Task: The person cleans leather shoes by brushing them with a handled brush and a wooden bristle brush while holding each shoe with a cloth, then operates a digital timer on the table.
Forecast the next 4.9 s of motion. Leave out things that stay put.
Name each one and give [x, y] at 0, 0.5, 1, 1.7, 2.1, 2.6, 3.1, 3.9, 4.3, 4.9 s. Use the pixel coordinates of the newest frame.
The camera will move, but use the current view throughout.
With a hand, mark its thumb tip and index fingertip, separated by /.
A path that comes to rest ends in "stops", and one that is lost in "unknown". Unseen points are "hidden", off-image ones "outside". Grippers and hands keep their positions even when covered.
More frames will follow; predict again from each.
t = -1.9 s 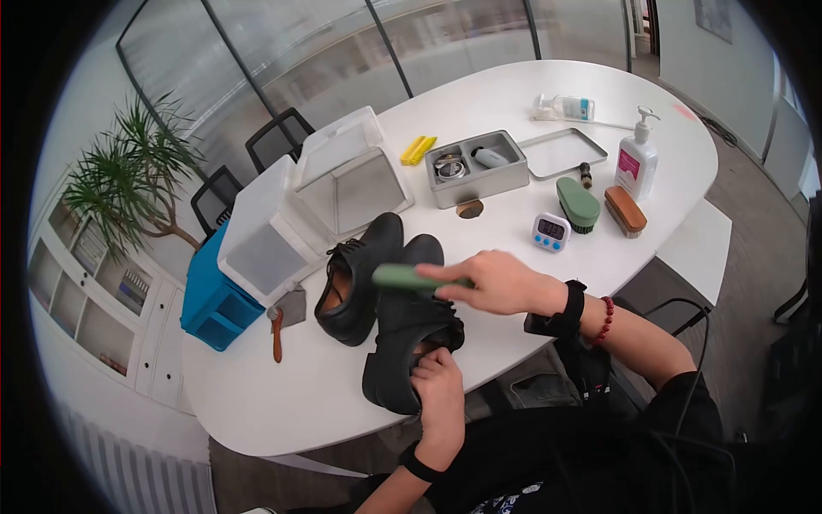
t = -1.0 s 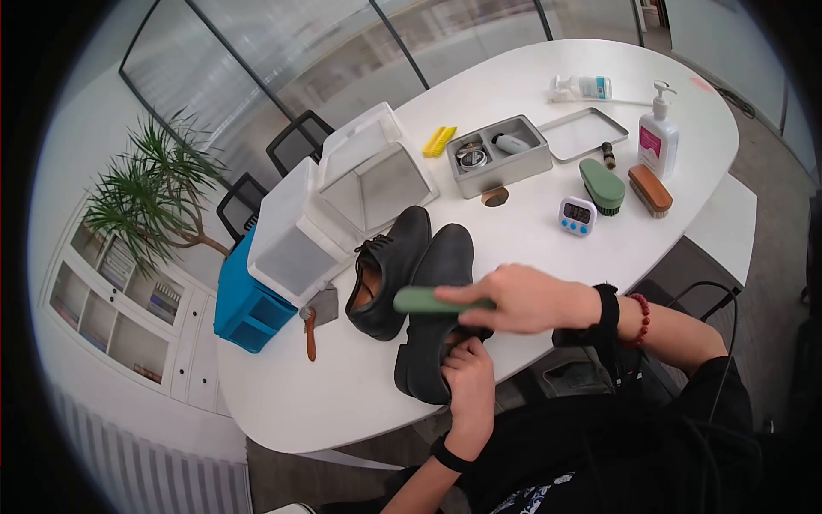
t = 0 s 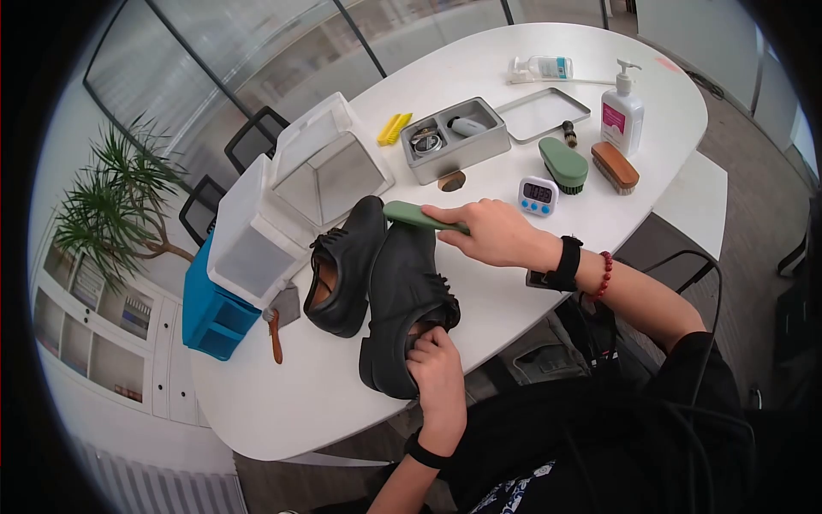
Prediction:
green long-handled brush: [423, 216] [407, 242] [397, 290] [411, 230] [397, 305] [396, 277] [418, 227] [397, 302] [416, 225] [412, 228]
black leather shoe: [406, 302] [405, 303] [406, 309] [407, 302] [405, 284] [406, 310] [409, 304] [404, 279] [409, 302] [409, 302]
right hand: [442, 243]/[424, 215] [435, 265]/[412, 242] [433, 297]/[406, 275] [437, 261]/[411, 235] [431, 316]/[398, 293] [429, 292]/[403, 265] [443, 243]/[425, 219] [428, 314]/[402, 288] [437, 244]/[425, 220] [435, 245]/[423, 222]

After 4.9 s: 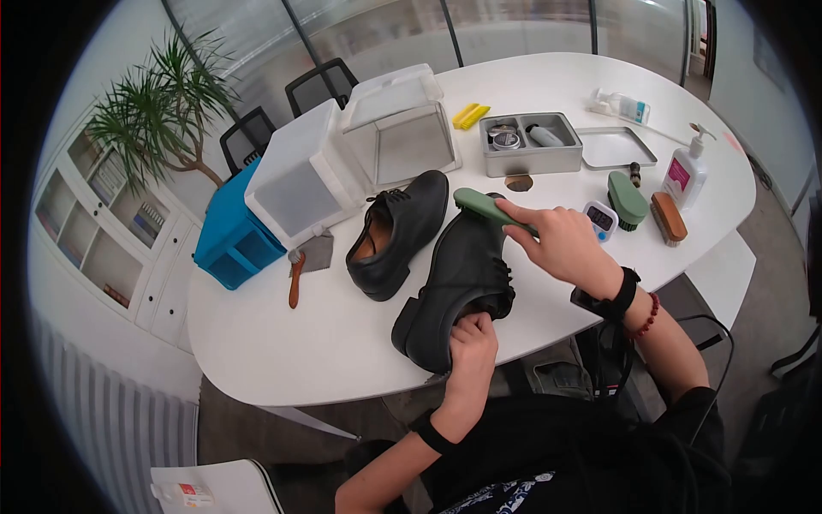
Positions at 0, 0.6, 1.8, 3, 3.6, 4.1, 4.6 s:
green long-handled brush: [491, 211] [475, 229] [459, 269] [452, 279] [461, 271] [480, 242] [512, 201]
right hand: [509, 233]/[502, 209] [500, 257]/[485, 230] [490, 288]/[469, 257] [482, 297]/[462, 266] [490, 286]/[473, 257] [500, 266]/[486, 233] [523, 224]/[518, 201]

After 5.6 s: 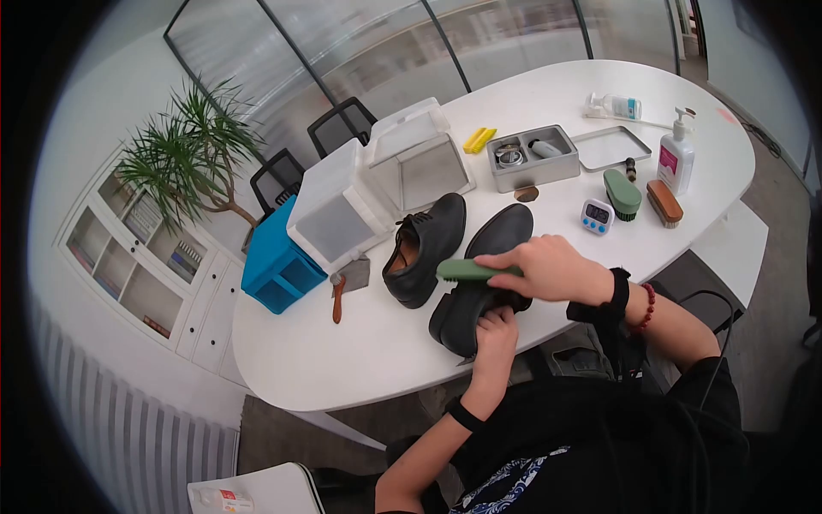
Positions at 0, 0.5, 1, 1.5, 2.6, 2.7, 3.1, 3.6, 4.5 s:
green long-handled brush: [475, 270] [479, 273] [506, 213] [491, 237] [485, 270] [481, 275] [502, 223] [502, 221] [511, 210]
black leather shoe: [479, 287] [480, 289] [484, 279] [484, 279] [481, 287] [484, 266] [483, 279] stops
right hand: [498, 281]/[486, 260] [502, 276]/[489, 257] [518, 230]/[511, 209] [511, 251]/[501, 233] [505, 275]/[491, 255] [502, 287]/[486, 268] [514, 242]/[505, 224] [515, 236]/[507, 216] [524, 225]/[520, 208]

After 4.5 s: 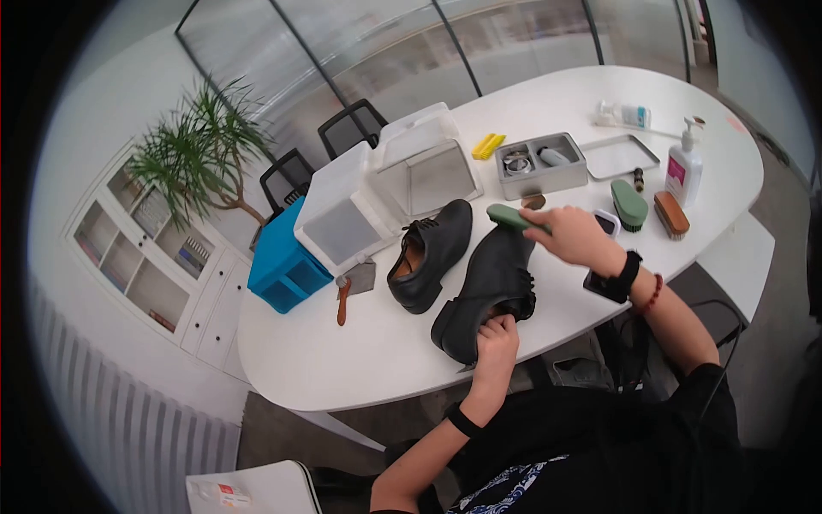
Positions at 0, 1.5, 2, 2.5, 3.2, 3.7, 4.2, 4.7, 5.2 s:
green long-handled brush: [516, 220] [503, 234] [491, 245] [469, 290] [473, 290] [501, 241] [516, 221] [483, 278] [473, 288]
black leather shoe: [488, 285] [486, 289] [491, 293] [483, 300] [483, 302] [490, 290] [491, 287] [485, 293] [484, 301]
right hand: [528, 235]/[525, 218] [516, 255]/[509, 233] [509, 258]/[500, 236] [490, 305]/[480, 280] [497, 302]/[485, 281] [514, 259]/[507, 238] [526, 234]/[522, 218] [504, 287]/[492, 267] [499, 295]/[487, 272]

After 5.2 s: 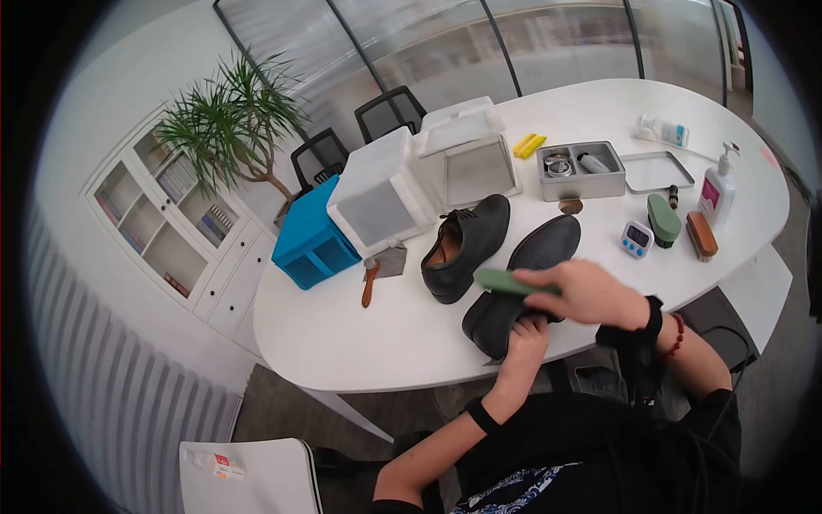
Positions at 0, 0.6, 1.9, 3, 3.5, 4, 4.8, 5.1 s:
green long-handled brush: [512, 283] [543, 235] [550, 225] [524, 269] [507, 294] [559, 227] [533, 255] [519, 279]
black leather shoe: [516, 298] [524, 287] [525, 283] [523, 288] [527, 278] [528, 285] [526, 287] [529, 269]
right hand: [538, 292]/[527, 268] [557, 257]/[549, 233] [561, 244]/[557, 223] [543, 282]/[533, 258] [527, 313]/[515, 284] [568, 249]/[565, 228] [550, 276]/[541, 253] [540, 291]/[530, 267]

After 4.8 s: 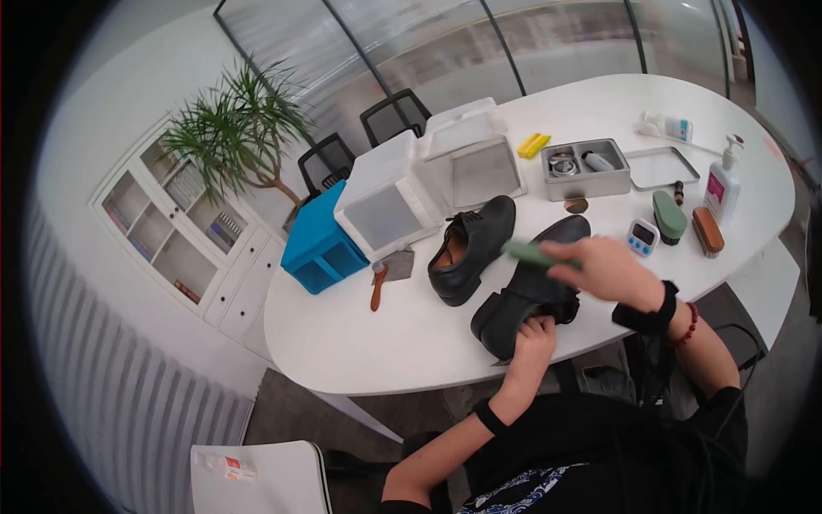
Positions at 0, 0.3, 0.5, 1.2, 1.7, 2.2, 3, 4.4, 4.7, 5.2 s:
green long-handled brush: [537, 256] [524, 280] [557, 230] [570, 221] [534, 264] [516, 292] [521, 288] [530, 282] [545, 247] [532, 288]
black leather shoe: [532, 288] [535, 270] [530, 286] [533, 285] [531, 288] [532, 275] [534, 274] [535, 272] [534, 286] [528, 299]
right hand: [555, 277]/[546, 253] [544, 292]/[535, 268] [568, 246]/[562, 227] [580, 238]/[576, 220] [554, 278]/[545, 256] [538, 308]/[527, 285] [544, 300]/[532, 277] [550, 291]/[538, 270] [561, 268]/[552, 244] [555, 295]/[542, 272]

